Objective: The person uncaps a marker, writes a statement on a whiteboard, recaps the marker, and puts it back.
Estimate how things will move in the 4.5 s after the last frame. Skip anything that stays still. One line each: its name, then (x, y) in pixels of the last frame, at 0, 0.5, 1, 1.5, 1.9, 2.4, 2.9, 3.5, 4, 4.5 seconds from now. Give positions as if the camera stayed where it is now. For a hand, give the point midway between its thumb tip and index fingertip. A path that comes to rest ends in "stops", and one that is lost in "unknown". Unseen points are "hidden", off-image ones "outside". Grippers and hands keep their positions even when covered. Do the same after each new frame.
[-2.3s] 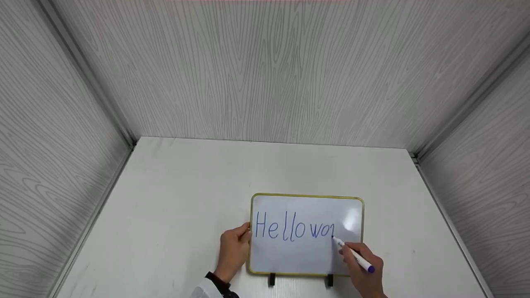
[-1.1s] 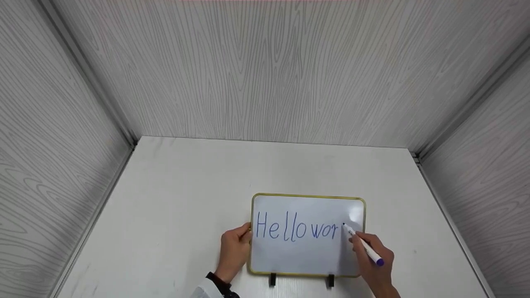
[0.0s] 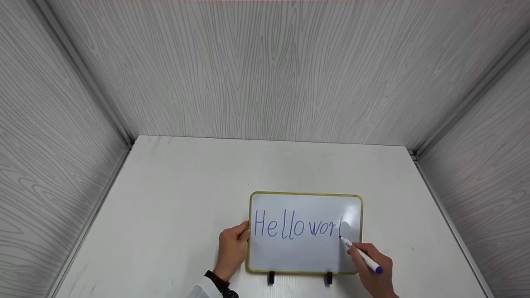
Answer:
white marker with purple end: (361, 255) (368, 254) (369, 248) (366, 250) (371, 250) (373, 233) (372, 249) (381, 253) (380, 238) (378, 242)
right hand: (348, 244) (354, 241) (357, 237) (353, 240) (357, 237) (361, 223) (360, 237) (367, 239) (368, 227) (365, 230)

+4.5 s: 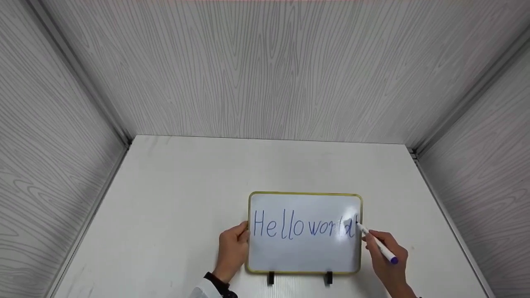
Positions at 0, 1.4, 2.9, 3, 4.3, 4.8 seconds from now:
white marker with purple end: (378, 243) (378, 256) (383, 253) (382, 251) (351, 267) (345, 270)
right hand: (365, 230) (365, 243) (377, 245) (374, 247) (346, 262) (341, 267)

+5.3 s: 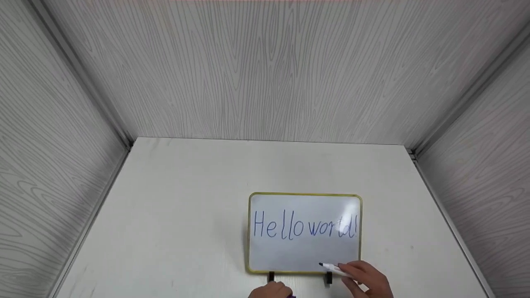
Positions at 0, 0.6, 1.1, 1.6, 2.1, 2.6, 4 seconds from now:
white marker with purple end: (339, 271) (322, 274) (316, 277) (315, 280) (314, 281) (312, 281) hidden
purple marker cap: (292, 296) (293, 272) (295, 274) (299, 279) (299, 280) (299, 279) hidden
left hand: (291, 295) (292, 269) (295, 272) (299, 276) stops
right hand: (337, 267) (322, 271) (317, 274) (313, 276) (312, 274) (309, 274) unknown

